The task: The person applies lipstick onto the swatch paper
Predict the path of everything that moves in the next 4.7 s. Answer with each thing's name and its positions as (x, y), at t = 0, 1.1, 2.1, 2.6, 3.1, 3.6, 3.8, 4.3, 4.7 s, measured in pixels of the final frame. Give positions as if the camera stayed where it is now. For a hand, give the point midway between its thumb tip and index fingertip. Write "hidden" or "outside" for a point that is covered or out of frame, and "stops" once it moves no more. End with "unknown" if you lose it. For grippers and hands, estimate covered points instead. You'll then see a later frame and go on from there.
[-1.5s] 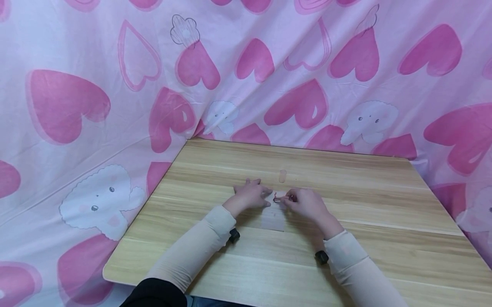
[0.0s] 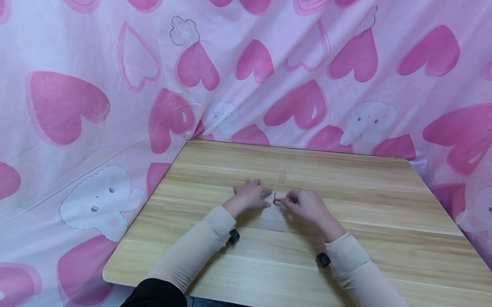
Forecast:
red lipstick in metallic tube: (284, 200) (287, 202) (285, 207) (284, 208) stops
left hand: (272, 199) (270, 202) (269, 218) unknown
right hand: (284, 203) (289, 205) (288, 210) (286, 211) stops

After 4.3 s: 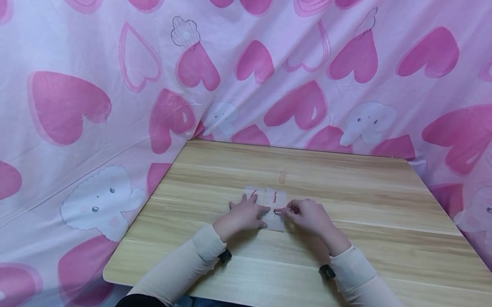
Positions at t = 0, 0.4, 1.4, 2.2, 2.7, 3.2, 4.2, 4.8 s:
red lipstick in metallic tube: (284, 210) (284, 211) (285, 214) (285, 217) (285, 216) (285, 218) stops
right hand: (285, 213) (286, 215) (286, 218) (286, 220) (286, 220) (286, 222) stops

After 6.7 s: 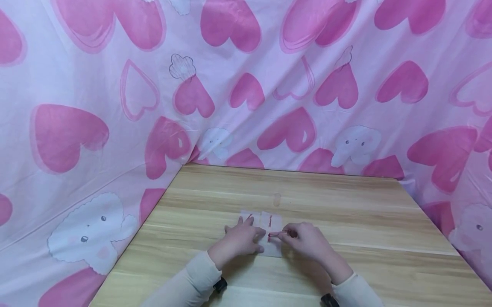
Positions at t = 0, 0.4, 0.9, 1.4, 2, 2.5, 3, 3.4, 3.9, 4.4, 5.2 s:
red lipstick in metallic tube: (279, 235) (280, 232) (281, 227) (282, 214) (281, 207) (282, 203) (282, 203) (281, 205) (280, 207) stops
left hand: (266, 244) (266, 242) (270, 235) (274, 229) (282, 219) (284, 209) stops
right hand: (281, 239) (282, 237) (283, 231) (285, 217) (287, 211) (287, 209) (286, 210) (284, 213) (282, 216) (282, 215) (280, 212)

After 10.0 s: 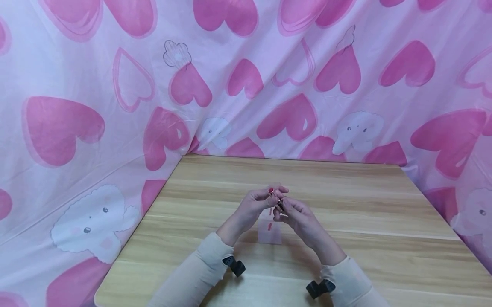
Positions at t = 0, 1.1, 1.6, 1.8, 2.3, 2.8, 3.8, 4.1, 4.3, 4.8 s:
left hand: (284, 200) (284, 197) (284, 197) (285, 197) (284, 194) (285, 192) (276, 178) (277, 182) (277, 183) (279, 186)

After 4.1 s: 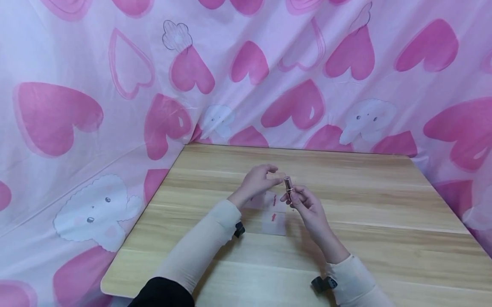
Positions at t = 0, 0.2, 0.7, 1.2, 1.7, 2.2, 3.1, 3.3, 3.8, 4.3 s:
clear lipstick cap: (282, 178) (282, 178) (283, 178) (282, 179) (284, 174) (288, 166) (290, 163) (291, 164) (293, 169) (294, 174)
left hand: (282, 174) (282, 176) (284, 179) (284, 179) (288, 173) (289, 160) (293, 158) (293, 160) (296, 165) (298, 173)

